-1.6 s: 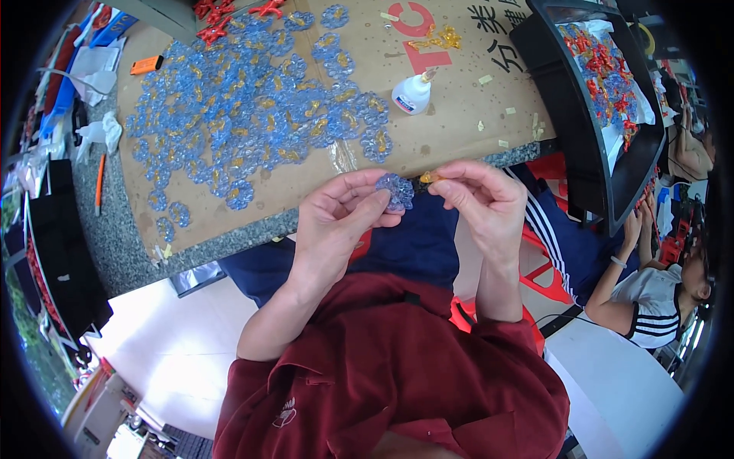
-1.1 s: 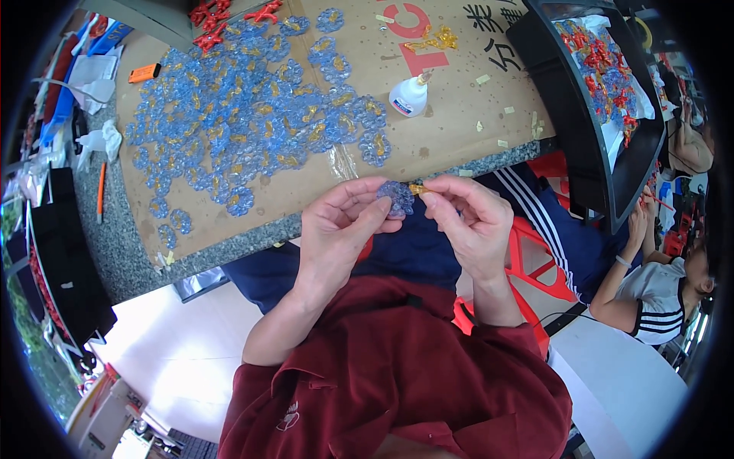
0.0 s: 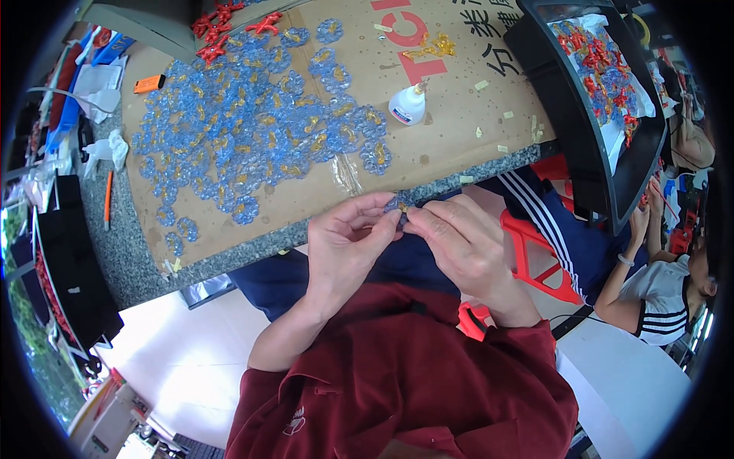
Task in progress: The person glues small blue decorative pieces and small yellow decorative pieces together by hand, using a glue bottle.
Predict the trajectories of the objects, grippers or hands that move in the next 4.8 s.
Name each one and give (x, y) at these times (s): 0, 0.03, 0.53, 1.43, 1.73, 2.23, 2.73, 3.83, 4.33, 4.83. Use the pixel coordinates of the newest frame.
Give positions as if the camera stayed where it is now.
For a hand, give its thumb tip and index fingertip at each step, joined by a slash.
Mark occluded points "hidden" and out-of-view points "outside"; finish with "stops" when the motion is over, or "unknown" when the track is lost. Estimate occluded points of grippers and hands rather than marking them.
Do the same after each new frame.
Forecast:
blue flower-shaped piece: (397, 212) (397, 212) (399, 214) (399, 219) (396, 216) (395, 218) (396, 218) (393, 210) (392, 209) (340, 174)
left hand: (393, 216)/(394, 195) (392, 216)/(395, 196) (389, 216)/(395, 197) (383, 219)/(392, 200) (380, 218)/(388, 198) (384, 219)/(391, 199) (386, 215)/(393, 199) (390, 212)/(397, 192) (382, 204)/(389, 189) (323, 153)/(320, 139)
right hand: (422, 226)/(423, 208) (422, 227)/(422, 209) (422, 233)/(418, 212) (417, 232)/(419, 213) (421, 232)/(417, 211) (422, 236)/(416, 213) (417, 241)/(412, 217) (420, 223)/(416, 207) (414, 217)/(413, 204) (416, 142)/(432, 107)

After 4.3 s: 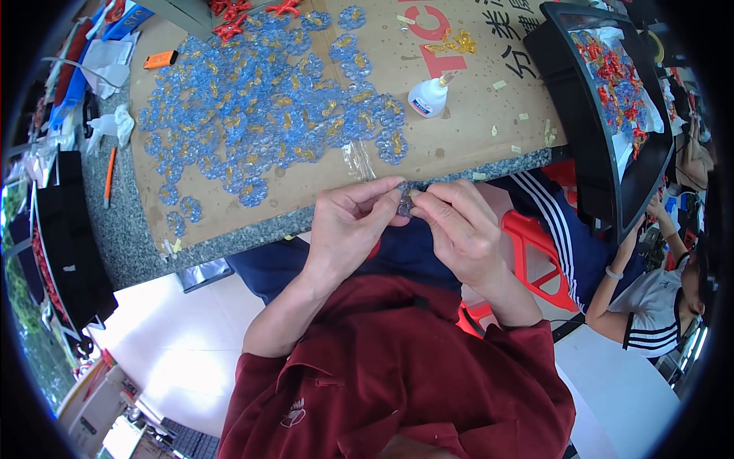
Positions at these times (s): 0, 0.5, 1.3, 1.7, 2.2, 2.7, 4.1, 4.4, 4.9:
white glue bottle: (428, 98) (428, 98) (486, 122) (459, 187) (452, 206) (462, 234) (450, 130) (427, 100) (427, 100)
blue flower-shaped piece: (405, 200) (354, 160) stops
small yellow piece: (407, 200) hidden hidden (354, 159) stops
blue flower-shaped piece: hidden hidden (415, 14) (407, 193) (403, 207) (388, 192) (379, 196) (382, 197) (387, 198)
left hand: (395, 193)/(403, 180) (340, 136)/(338, 122) (403, 23)/(408, 12) (390, 212)/(384, 186) (398, 218)/(397, 188) (374, 200)/(374, 174) (366, 198)/(368, 177) (367, 197)/(373, 178) (373, 200)/(378, 181)
right hand: (426, 209)/(427, 195) (433, 134)/(453, 100) (457, 123)/(471, 103) (422, 195)/(434, 167) (418, 210)/(433, 183) (433, 238)/(457, 203) (439, 144)/(453, 114) (436, 109)/(445, 83) (473, 98)/(473, 87)

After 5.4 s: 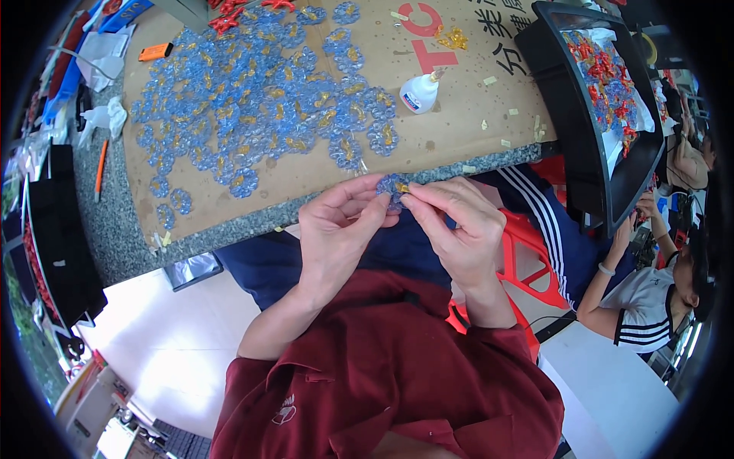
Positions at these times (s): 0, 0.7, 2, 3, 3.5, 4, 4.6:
right hand: (412, 202)/(418, 187) (409, 205)/(416, 191) (416, 215)/(416, 197) (415, 207)/(417, 189) (417, 202)/(418, 187) (414, 210)/(415, 195) (411, 215)/(409, 199)

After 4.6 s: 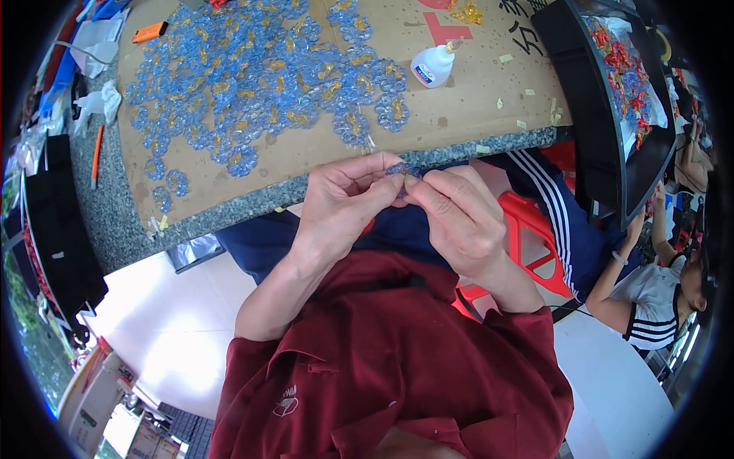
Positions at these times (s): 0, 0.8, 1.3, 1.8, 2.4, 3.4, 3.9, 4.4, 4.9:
white glue bottle: (432, 65) (432, 65) (432, 65) (433, 71) (435, 79) (504, 51) (509, 37) (482, 139) (488, 165)
blue flower-shaped piece: (403, 181) (394, 172) (313, 145) stops
small yellow piece: (405, 179) (398, 169) (315, 145) stops
blue flower-shaped piece: hidden hidden hidden hidden hidden (420, 6) (417, 45) (411, 139) (410, 149)
purplish-blue flower-shaped piece: hidden hidden hidden hidden hidden hidden (412, 79) (378, 152) (367, 163)
blue flower-shaped piece: hidden hidden hidden hidden hidden (443, 30) (448, 20) outside outside
left hand: (394, 179)/(403, 159) (382, 170)/(389, 150) (306, 146)/(298, 134) (348, 4)/outside outside (439, 16)/outside (432, 44)/(440, 51) (409, 147)/(415, 107) (397, 163)/(399, 125)
right hand: (422, 196)/(420, 179) (412, 183)/(415, 164) (433, 149)/(438, 130) (424, 89)/(445, 53) (423, 95)/(437, 61) (471, 35)/(483, 24) (478, 25)/(491, 16) (435, 144)/(448, 117) (447, 168)/(461, 137)

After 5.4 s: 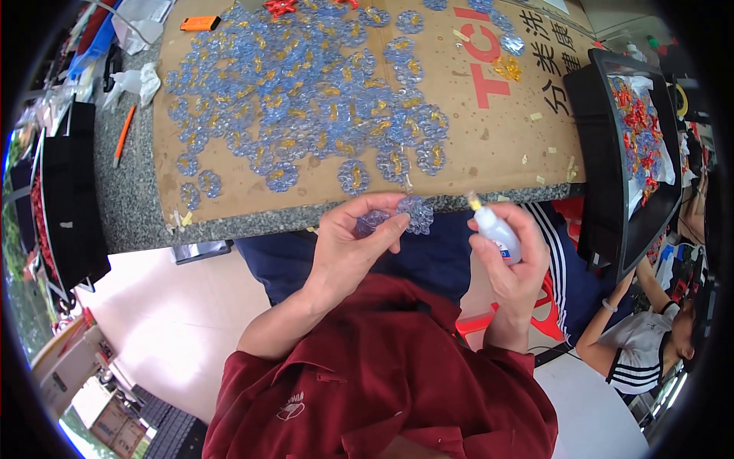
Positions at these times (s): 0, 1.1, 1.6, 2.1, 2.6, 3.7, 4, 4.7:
white glue bottle: (497, 234) (472, 254) (500, 230) (475, 121) stops
blue flower-shaped piece: (415, 215) (410, 212) (410, 214) (416, 214) (418, 212) (428, 215) (429, 220) (432, 224)
small yellow piece: hidden hidden hidden hidden hidden (434, 213) (432, 228) (436, 229)
purplish-blue flower-shaped piece: (370, 223) (365, 225) (366, 223) (375, 218) (373, 219) (388, 227) (392, 226) (396, 224)
left hand: (403, 219)/(404, 199) (399, 219)/(397, 203) (398, 219)/(399, 203) (406, 217)/(405, 200) (406, 216)/(407, 198) (419, 224)/(421, 207) (423, 223)/(427, 212) (429, 223)/(436, 213)
right hand: (476, 232)/(495, 199) (446, 256)/(463, 226) (470, 234)/(494, 195) (474, 128)/(490, 101) (522, 112)/(520, 104) (444, 233)/(445, 221) (441, 240)/(445, 225) (446, 243)/(449, 232)

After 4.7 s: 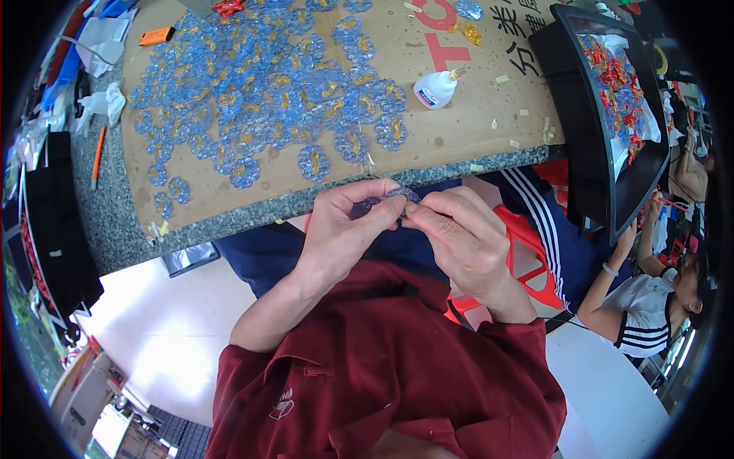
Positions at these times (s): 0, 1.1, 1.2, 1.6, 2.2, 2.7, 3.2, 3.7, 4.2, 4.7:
white glue bottle: (435, 90) (435, 90) (446, 87) (477, 196) (462, 217) (450, 228) (448, 223) (449, 84) (420, 72) (420, 72)
blue flower-shaped piece: (403, 202) (424, 141) stops
small yellow piece: (407, 207) (428, 140) stops
purplish-blue flower-shaped piece: (365, 207) (376, 196) (380, 197) (391, 204) (388, 194) (386, 193) (382, 191) (387, 197) (390, 198) (396, 198)
left hand: (399, 201)/(406, 190) (384, 207)/(384, 171) (383, 209)/(380, 174) (388, 211)/(386, 183) (379, 199)/(376, 174) (374, 198)/(373, 173) (372, 197)/(369, 171) (372, 201)/(372, 177) (379, 200)/(381, 178) (381, 199)/(386, 177)
right hand: (420, 221)/(419, 208) (436, 112)/(461, 78) (442, 111)/(462, 80) (454, 206)/(473, 171) (438, 223)/(462, 184) (428, 234)/(446, 199) (428, 229)/(445, 197) (436, 99)/(451, 69) (465, 37)/(470, 22) (469, 135)/(463, 118)

